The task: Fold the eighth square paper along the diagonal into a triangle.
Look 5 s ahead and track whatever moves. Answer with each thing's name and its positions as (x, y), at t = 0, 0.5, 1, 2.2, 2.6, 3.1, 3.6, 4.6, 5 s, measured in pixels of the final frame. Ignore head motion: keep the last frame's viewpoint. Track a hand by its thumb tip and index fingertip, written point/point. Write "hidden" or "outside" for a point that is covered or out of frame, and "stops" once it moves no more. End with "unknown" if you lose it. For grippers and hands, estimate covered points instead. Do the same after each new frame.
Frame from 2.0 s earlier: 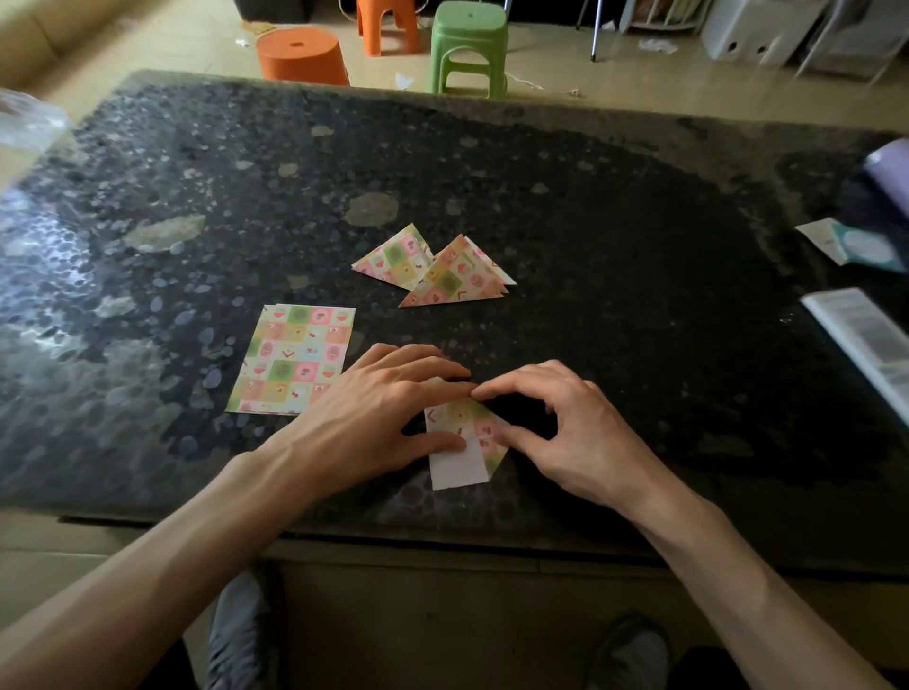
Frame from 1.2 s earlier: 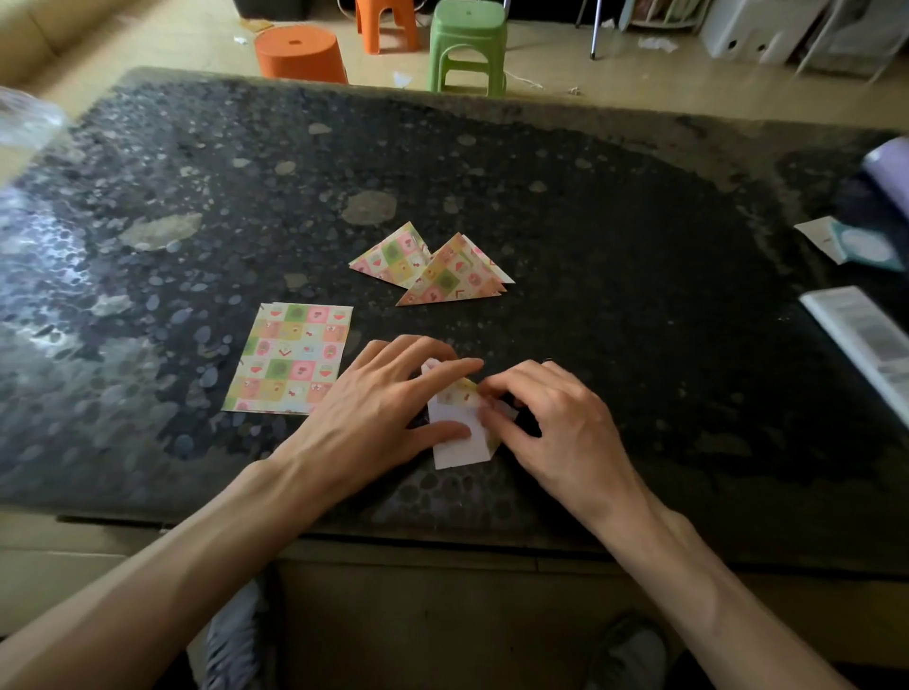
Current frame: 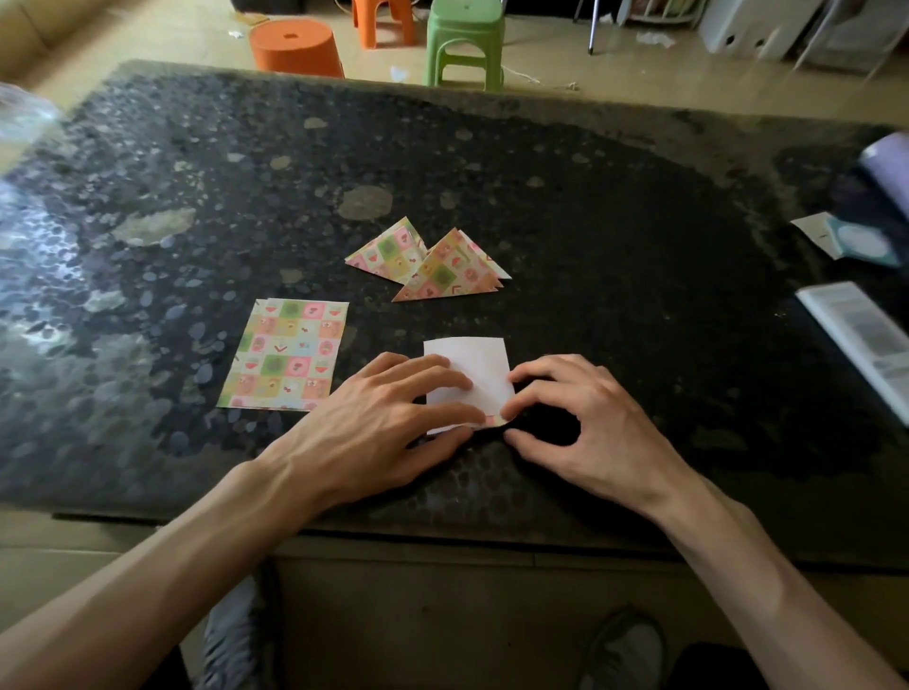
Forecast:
left hand: (466, 433)/(482, 412) (473, 412)/(476, 417) (468, 386)/(434, 404) (457, 401)/(424, 405) (456, 399)/(423, 405) (456, 398)/(415, 374) (456, 392)/(465, 379) (480, 401)/(474, 388) (484, 408)/(473, 392)
right hand: (510, 437)/(506, 417) (510, 418)/(509, 413) (508, 404)/(518, 404) (499, 400)/(514, 405) (497, 400)/(513, 406) (495, 400)/(507, 392) (499, 399)/(503, 393) (494, 400)/(503, 394) (481, 403)/(503, 394)

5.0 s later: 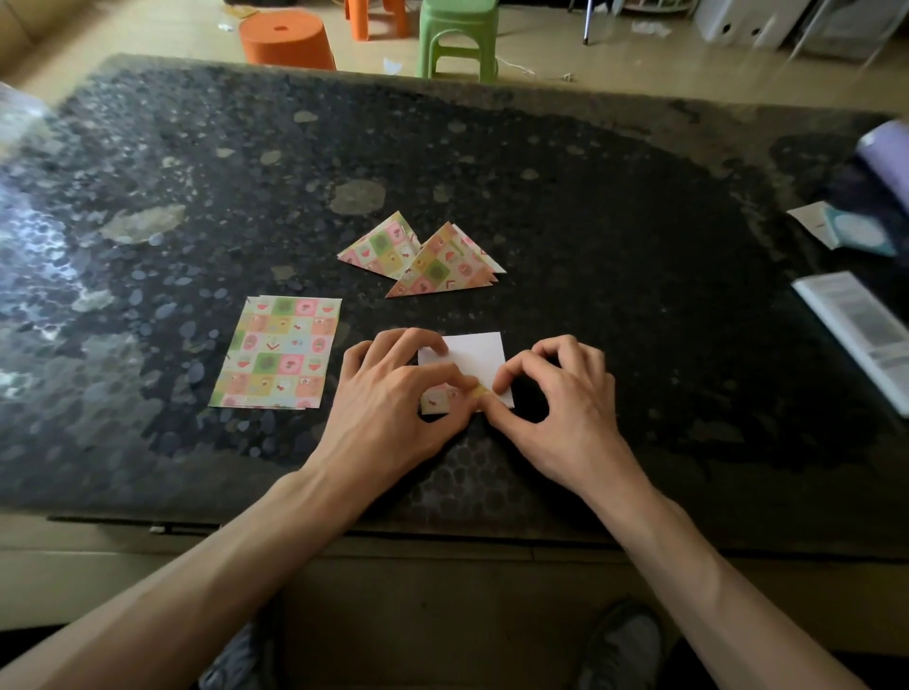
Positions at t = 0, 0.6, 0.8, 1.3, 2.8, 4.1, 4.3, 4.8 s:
left hand: (479, 404)/(468, 388) (479, 405)/(470, 389) (478, 403)/(469, 387) (477, 403)/(468, 388) (444, 407)/(477, 378) (435, 408)/(459, 369) (431, 397)/(463, 371) (441, 396)/(458, 372)
right hand: (476, 399)/(498, 390) (495, 399)/(495, 389) (501, 400)/(495, 389) (496, 392)/(494, 380) (452, 403)/(499, 384) (486, 394)/(494, 369) (507, 368)/(517, 327) (506, 356)/(492, 322)

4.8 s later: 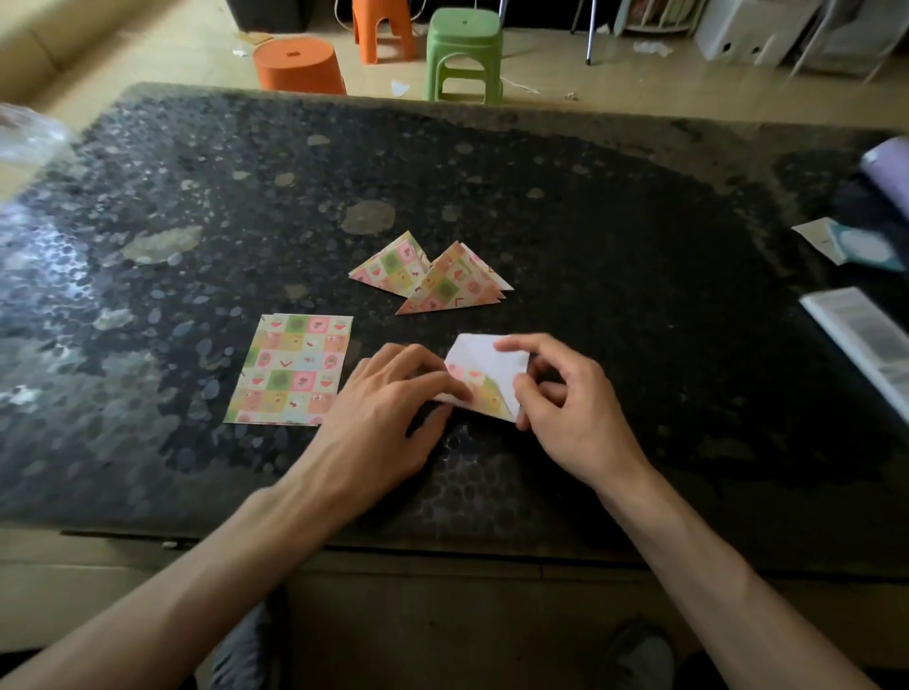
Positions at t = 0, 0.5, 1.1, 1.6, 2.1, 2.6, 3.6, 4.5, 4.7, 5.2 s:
pink and green patterned origami paper: (486, 376) (481, 370) (483, 404) (486, 408) stops
left hand: (451, 412)/(468, 389) (456, 413)/(462, 405) (462, 446)/(463, 426) (456, 423)/(441, 423) (456, 413)/(432, 421) (458, 415)/(432, 421) (458, 414)/(410, 416) (450, 421)/(460, 411) (453, 422)/(462, 406) (441, 420)/(463, 407)
right hand: (516, 372)/(501, 339) (493, 407)/(484, 374) (486, 432)/(481, 418) (487, 404)/(490, 404) (493, 397)/(501, 396) (491, 399)/(490, 367) (475, 402)/(497, 401) (474, 403)/(500, 402) (472, 404)/(499, 401) (439, 426)/(493, 401)

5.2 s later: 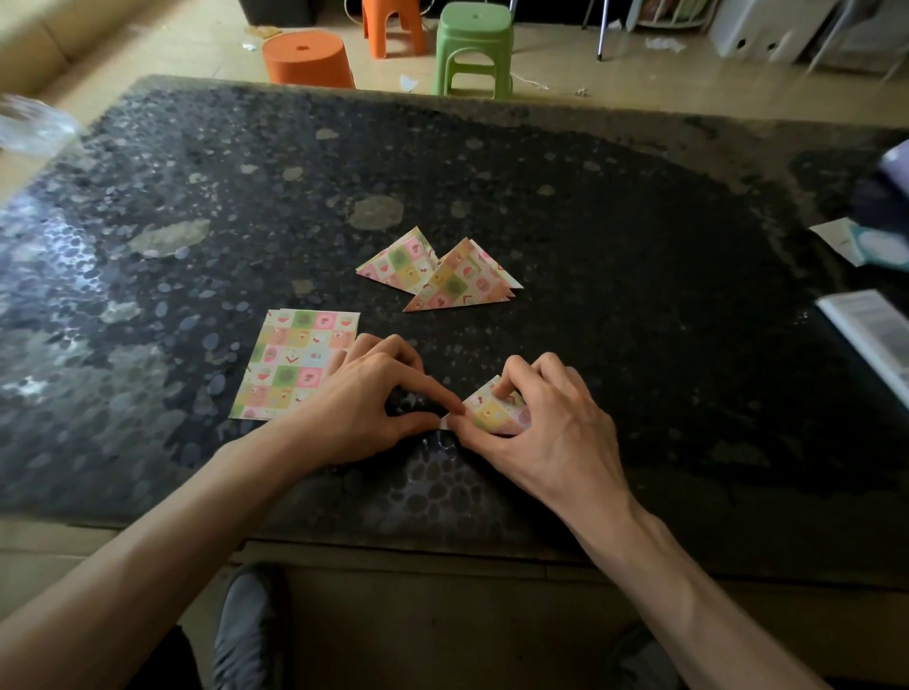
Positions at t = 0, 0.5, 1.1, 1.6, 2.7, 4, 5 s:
left hand: (447, 420)/(470, 406) (449, 420)/(473, 406) (447, 421)/(469, 402) (463, 409)/(464, 400) (456, 412)/(464, 402) (467, 414)/(485, 400) (464, 417)/(507, 397)
right hand: (445, 426)/(501, 401) (441, 425)/(501, 401) (446, 424)/(502, 401) (455, 422)/(501, 401) (458, 418)/(501, 398) (488, 421)/(508, 385) (514, 420)/(539, 394)

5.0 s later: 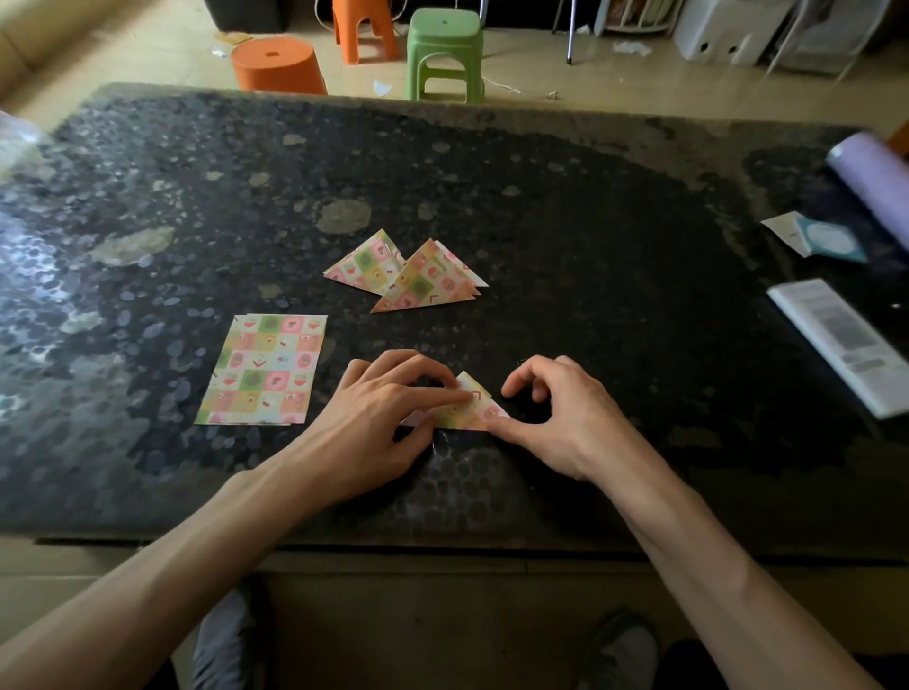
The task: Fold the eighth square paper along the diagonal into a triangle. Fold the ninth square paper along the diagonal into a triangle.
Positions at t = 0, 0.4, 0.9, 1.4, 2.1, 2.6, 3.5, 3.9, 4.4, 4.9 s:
pink and green patterned origami paper: (463, 407) (463, 407) (463, 408) (469, 369) (479, 344) (473, 340) (443, 368) (392, 315) (359, 279) (352, 280)
left hand: (431, 414)/(472, 392) (434, 411)/(470, 393) (458, 428)/(470, 385) (445, 360)/(451, 355) (451, 383)/(453, 387) (453, 378)/(453, 395) (426, 349)/(430, 353) (377, 321)/(376, 323) (295, 318)/(300, 303) (258, 324)/(256, 296)
right hand: (480, 414)/(504, 388) (503, 426)/(505, 393) (528, 426)/(507, 387) (462, 401)/(468, 358) (466, 371)/(466, 373) (457, 371)/(455, 372) (471, 361)/(465, 368) (440, 351)/(441, 345) (396, 290)/(408, 297) (389, 298)/(405, 301)

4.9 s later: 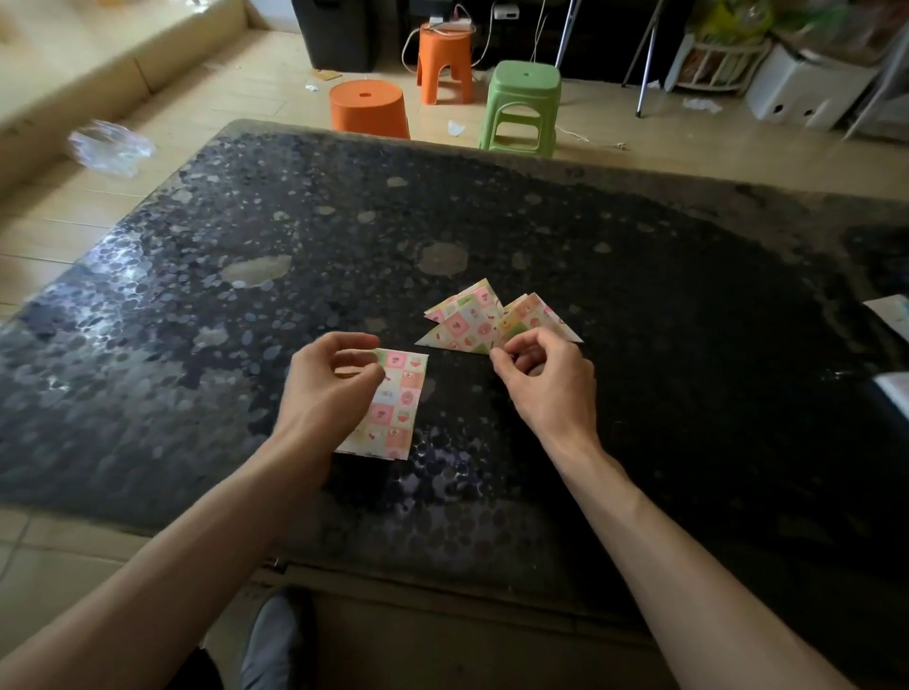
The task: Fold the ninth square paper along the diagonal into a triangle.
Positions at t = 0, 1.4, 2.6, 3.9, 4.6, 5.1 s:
pink and green patterned origami paper: (378, 403) (501, 460) (564, 496) (588, 471) (578, 467) (574, 460)
left hand: (377, 362)/(376, 335) (524, 467)/(512, 383) (553, 488)/(557, 396) (540, 496)/(537, 489) (531, 483)/(515, 475) (517, 461)/(504, 464)
right hand: (492, 348)/(506, 352) (507, 444)/(515, 380) (559, 487)/(566, 408) (573, 507)/(575, 504) (571, 464)/(579, 476) (557, 449)/(575, 458)

